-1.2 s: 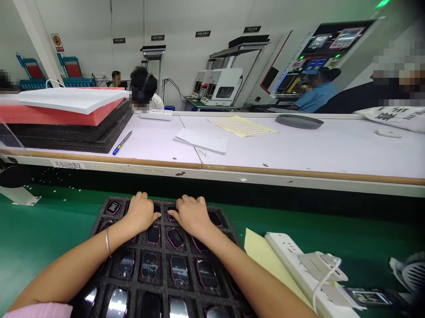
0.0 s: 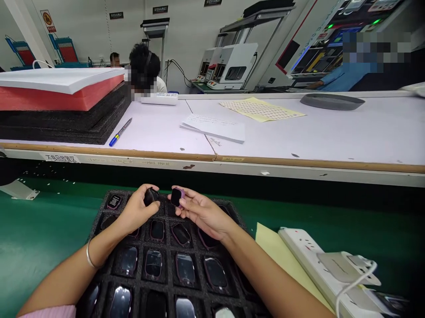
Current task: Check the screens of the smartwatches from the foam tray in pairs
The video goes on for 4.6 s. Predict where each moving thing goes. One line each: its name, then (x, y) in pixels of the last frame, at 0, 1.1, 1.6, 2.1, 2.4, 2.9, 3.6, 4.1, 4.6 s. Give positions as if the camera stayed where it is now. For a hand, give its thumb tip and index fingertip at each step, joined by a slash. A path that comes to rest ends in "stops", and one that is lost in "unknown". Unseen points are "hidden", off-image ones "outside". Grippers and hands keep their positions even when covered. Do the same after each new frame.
purple smartwatch: (177, 197) (168, 206) stops
right hand: (177, 198)/(172, 187) (171, 209)/(162, 194) (173, 206)/(165, 193) (173, 208)/(164, 193) stops

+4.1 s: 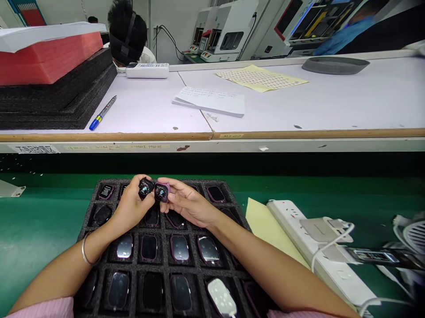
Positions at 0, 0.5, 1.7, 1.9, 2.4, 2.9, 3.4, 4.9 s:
black smartwatch: (145, 187) (145, 187) (146, 187) (146, 187) (146, 188) (150, 186) (152, 186) (156, 190)
purple smartwatch: (161, 192) (161, 192) (162, 192) (162, 192) (163, 191) (170, 185) (169, 185) (171, 190)
left hand: (152, 191)/(150, 181) (152, 191)/(151, 180) (153, 192)/(151, 179) (154, 191)/(152, 180) (155, 192)/(152, 181) (150, 181)/(151, 175) (155, 187)/(153, 173) (155, 188)/(156, 183)
right hand: (169, 196)/(157, 181) (169, 196)/(157, 180) (169, 196)/(158, 181) (169, 197)/(158, 182) (169, 195)/(158, 181) (171, 187)/(166, 176) (169, 191)/(164, 177) (169, 185)/(165, 182)

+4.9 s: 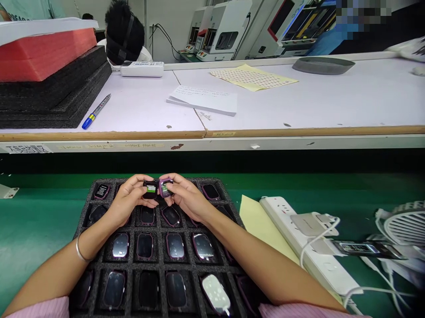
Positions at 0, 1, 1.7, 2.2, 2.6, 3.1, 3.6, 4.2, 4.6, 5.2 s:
black smartwatch: (151, 189) (150, 188) (170, 294) (144, 281) (138, 185) (106, 106) (126, 96) (133, 273) (143, 224) (147, 210)
purple smartwatch: (166, 188) (165, 187) (164, 189) (215, 277) (165, 188) (181, 119) (181, 90) (175, 270) (166, 224) (169, 209)
right hand: (164, 184)/(160, 180) (163, 189)/(158, 180) (166, 202)/(157, 175) (218, 316)/(192, 259) (167, 178)/(159, 174) (191, 85)/(171, 97) (190, 52)/(170, 64) (176, 286)/(163, 241) (167, 237)/(158, 209) (172, 223)/(165, 196)

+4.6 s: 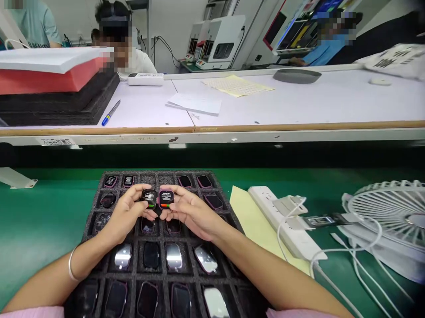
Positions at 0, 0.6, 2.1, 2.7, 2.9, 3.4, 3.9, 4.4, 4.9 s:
black smartwatch: (149, 198) (151, 192) (153, 191) (155, 194) (154, 194) (151, 189) (149, 103) (145, 47) hidden
purple smartwatch: (166, 199) (169, 190) (169, 192) (170, 193) (169, 193) (168, 191) (180, 106) (186, 49) hidden
left hand: (151, 201)/(150, 187) (155, 202)/(153, 184) (157, 198)/(154, 183) (157, 196)/(156, 186) (155, 198)/(156, 185) (152, 192)/(153, 179) (152, 123)/(148, 71) (157, 76)/(145, 3) unknown
right hand: (167, 206)/(160, 189) (171, 200)/(166, 181) (168, 198)/(164, 184) (166, 198)/(165, 186) (166, 198)/(165, 186) (173, 181)/(164, 181) (192, 81)/(177, 84) (187, 77)/(182, 15) unknown

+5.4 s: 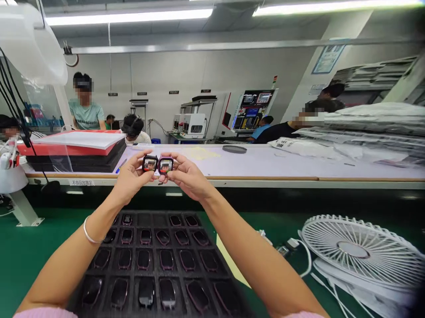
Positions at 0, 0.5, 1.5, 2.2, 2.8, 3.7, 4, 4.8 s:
black smartwatch: (150, 163) (150, 213) (147, 216) (148, 223) (146, 221) (145, 219) hidden hidden
purple smartwatch: (165, 165) (162, 211) (162, 216) (163, 218) (165, 219) (159, 217) stops
purple smartwatch: (175, 221) (175, 221) (175, 221) (175, 221) (175, 221) (175, 221) (175, 221) (149, 208)
purple smartwatch: (192, 221) (192, 221) (192, 221) (192, 221) (192, 221) (192, 221) (192, 220) (167, 215)
left hand: (157, 173)/(152, 150) (155, 216)/(152, 202) (151, 219)/(148, 209) (148, 217)/(149, 213) (149, 218)/(147, 213) (149, 225)/(149, 213) (159, 216)/(160, 211) (157, 207)/(154, 208)
right hand: (165, 175)/(162, 155) (162, 217)/(158, 206) (163, 222)/(161, 214) (164, 228)/(161, 214) (162, 220)/(163, 217) (157, 224)/(155, 210) (186, 212)/(189, 214) (166, 207)/(162, 209)

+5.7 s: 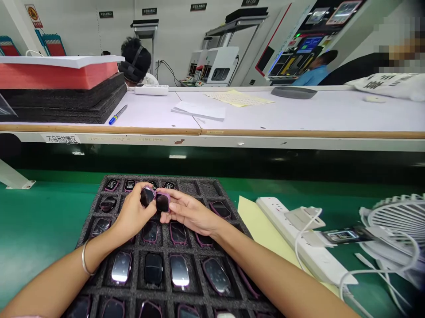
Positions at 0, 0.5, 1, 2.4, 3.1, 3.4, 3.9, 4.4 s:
purple smartwatch: (147, 196) (147, 197) (147, 196) (148, 197) (148, 197) (148, 196) (151, 193) (155, 195)
purple smartwatch: (163, 202) (164, 201) (165, 201) (166, 201) (166, 202) (166, 201) (175, 193) (174, 195)
left hand: (156, 201)/(152, 188) (156, 199)/(152, 188) (154, 199)/(153, 188) (155, 200)/(154, 189) (155, 201)/(153, 189) (155, 201)/(154, 188) (153, 188)/(151, 180) (159, 198)/(156, 186)
right hand: (169, 206)/(156, 191) (169, 205)/(157, 191) (169, 206)/(158, 191) (170, 206)/(158, 193) (170, 207)/(158, 193) (170, 206)/(158, 192) (177, 190)/(168, 184) (172, 201)/(166, 187)

